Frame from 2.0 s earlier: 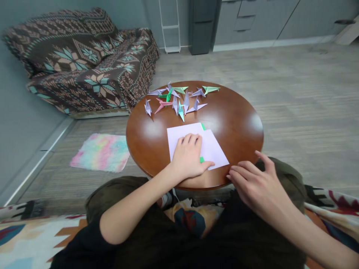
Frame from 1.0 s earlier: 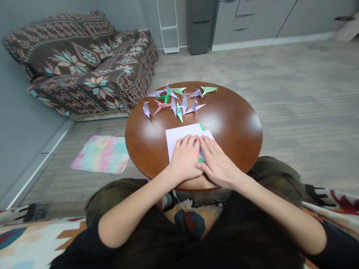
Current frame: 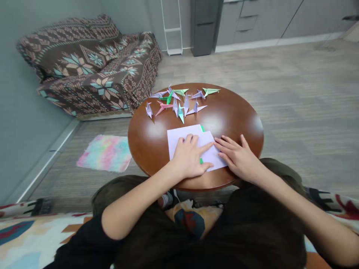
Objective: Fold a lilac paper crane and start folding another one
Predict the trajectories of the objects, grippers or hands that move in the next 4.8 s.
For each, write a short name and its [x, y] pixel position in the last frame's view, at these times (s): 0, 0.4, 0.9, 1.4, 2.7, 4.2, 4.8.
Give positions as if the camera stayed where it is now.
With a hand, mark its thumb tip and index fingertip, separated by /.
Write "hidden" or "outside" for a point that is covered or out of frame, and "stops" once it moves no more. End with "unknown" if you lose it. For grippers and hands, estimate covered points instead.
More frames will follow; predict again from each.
stack of lilac and green paper: [186, 143] [186, 143] [186, 143] [186, 143] [166, 144] stops
left hand: [214, 164]/[213, 142] [213, 163]/[215, 144] [213, 164]/[215, 145] [212, 163]/[214, 144] [180, 153]/[183, 143] [214, 156]/[215, 148] [214, 156]/[215, 148]
right hand: [219, 153]/[212, 144] [217, 142]/[219, 144] [215, 145]/[221, 146] [224, 158]/[235, 162] [214, 150]/[209, 141] [222, 155]/[209, 147] [216, 143]/[209, 139]

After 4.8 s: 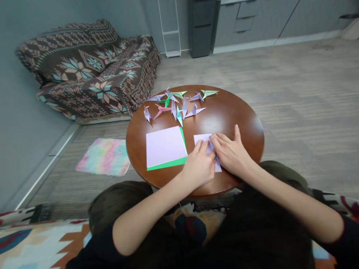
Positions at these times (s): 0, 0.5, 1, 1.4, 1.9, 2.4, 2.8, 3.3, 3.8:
folded lilac paper sheet: [207, 152] [208, 152] [204, 148] [184, 135] [192, 151] [191, 157] [193, 161] [194, 162] [189, 159]
left hand: [215, 160]/[216, 152] [209, 157]/[211, 144] [199, 142]/[195, 128] [187, 131]/[187, 131] [186, 141]/[187, 144] [188, 150]/[190, 154] [191, 152]/[192, 157] [191, 154]/[193, 157] [189, 149]/[187, 152]
right hand: [216, 147]/[209, 143] [226, 131]/[221, 130] [207, 146]/[214, 135] [192, 137]/[195, 134] [199, 145]/[199, 151] [197, 151]/[195, 154] [199, 153]/[198, 157] [200, 155]/[198, 159] [206, 151]/[205, 155]

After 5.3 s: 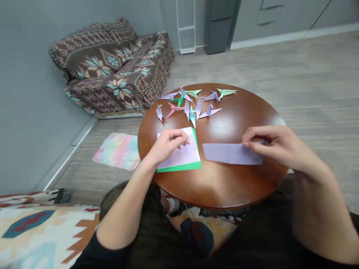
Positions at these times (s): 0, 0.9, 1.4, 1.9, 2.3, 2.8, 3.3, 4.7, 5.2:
folded lilac paper sheet: [233, 153] [211, 151] [211, 151] [210, 151] [210, 152] [210, 151] [207, 151] [215, 151] [213, 154]
left hand: [189, 141]/[191, 147] [213, 153]/[210, 158] [206, 141]/[198, 128] [204, 137]/[221, 150] [208, 142]/[222, 147] [210, 142]/[214, 130] [216, 147]/[218, 142] [206, 146]/[208, 139] [207, 148]/[210, 151]
right hand: [242, 146]/[246, 152] [217, 142]/[221, 150] [219, 141]/[228, 154] [210, 148]/[211, 150] [206, 154]/[215, 149] [204, 157]/[214, 147] [213, 155]/[215, 147] [222, 147]/[220, 151] [217, 148]/[216, 152]

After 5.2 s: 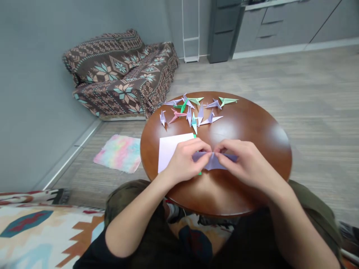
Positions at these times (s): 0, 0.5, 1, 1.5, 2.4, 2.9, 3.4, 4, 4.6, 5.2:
folded lilac paper sheet: [213, 161] [214, 165] [202, 157] [210, 161] [216, 159] [210, 156] [210, 158] [212, 156] [212, 155] [219, 154]
left hand: [208, 154]/[210, 157] [211, 157]/[213, 161] [200, 148]/[199, 152] [206, 154]/[208, 156] [206, 150]/[209, 147] [206, 146]/[212, 147] [208, 146]/[210, 146] [208, 150]/[209, 152] [210, 148]/[212, 152] [215, 151]/[223, 147]
right hand: [217, 155]/[217, 158] [215, 158]/[217, 163] [240, 147]/[241, 151] [219, 154]/[219, 159] [227, 150]/[227, 155] [218, 149]/[217, 152] [215, 148]/[215, 152] [216, 152]/[217, 156] [220, 150]/[220, 155] [221, 145]/[221, 148]

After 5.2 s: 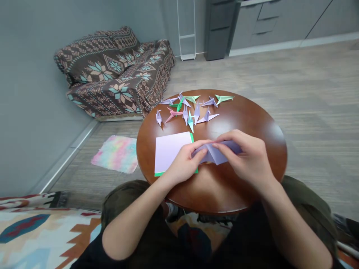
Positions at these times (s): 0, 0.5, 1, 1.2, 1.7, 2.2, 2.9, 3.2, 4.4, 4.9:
folded lilac paper sheet: [214, 152] [211, 152] [209, 162] [213, 163] [217, 158] [218, 159] [224, 158] [224, 158] [224, 155] [213, 170]
left hand: [211, 149]/[219, 145] [206, 144]/[216, 145] [214, 155]/[214, 154] [211, 152]/[214, 157] [208, 147]/[213, 151] [209, 151]/[210, 152] [205, 155]/[205, 158] [204, 154]/[205, 158] [205, 151]/[205, 148] [208, 157]/[211, 160]
right hand: [216, 144]/[217, 147] [216, 144]/[216, 148] [212, 154]/[215, 158] [214, 149]/[220, 152] [217, 145]/[224, 136] [217, 146]/[224, 140] [221, 145]/[227, 141] [222, 145]/[228, 141] [226, 138]/[232, 133] [214, 160]/[212, 161]

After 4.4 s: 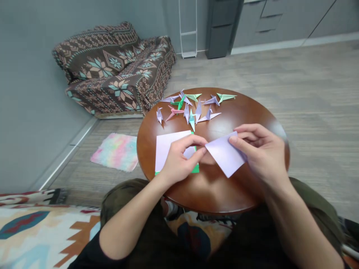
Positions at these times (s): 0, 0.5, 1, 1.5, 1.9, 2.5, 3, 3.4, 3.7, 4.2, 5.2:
folded lilac paper sheet: [227, 154] [216, 169] [217, 168] [214, 177] [212, 172] [218, 176] [208, 162] [219, 161] [219, 159] [218, 158] [214, 170]
left hand: [207, 150]/[208, 146] [211, 156]/[213, 159] [208, 153]/[210, 156] [210, 157]/[212, 162] [215, 160]/[213, 162] [215, 157]/[211, 159] [201, 144]/[200, 147] [214, 152]/[211, 154] [211, 149]/[210, 150] [211, 150]/[209, 151] [213, 152]/[213, 155]
right hand: [229, 137]/[235, 132] [217, 159]/[215, 160] [221, 156]/[222, 157] [218, 162]/[219, 162] [219, 163]/[220, 166] [216, 163]/[216, 160] [213, 160]/[219, 157] [219, 150]/[224, 146] [221, 147]/[224, 149] [221, 145]/[221, 148] [215, 155]/[215, 161]

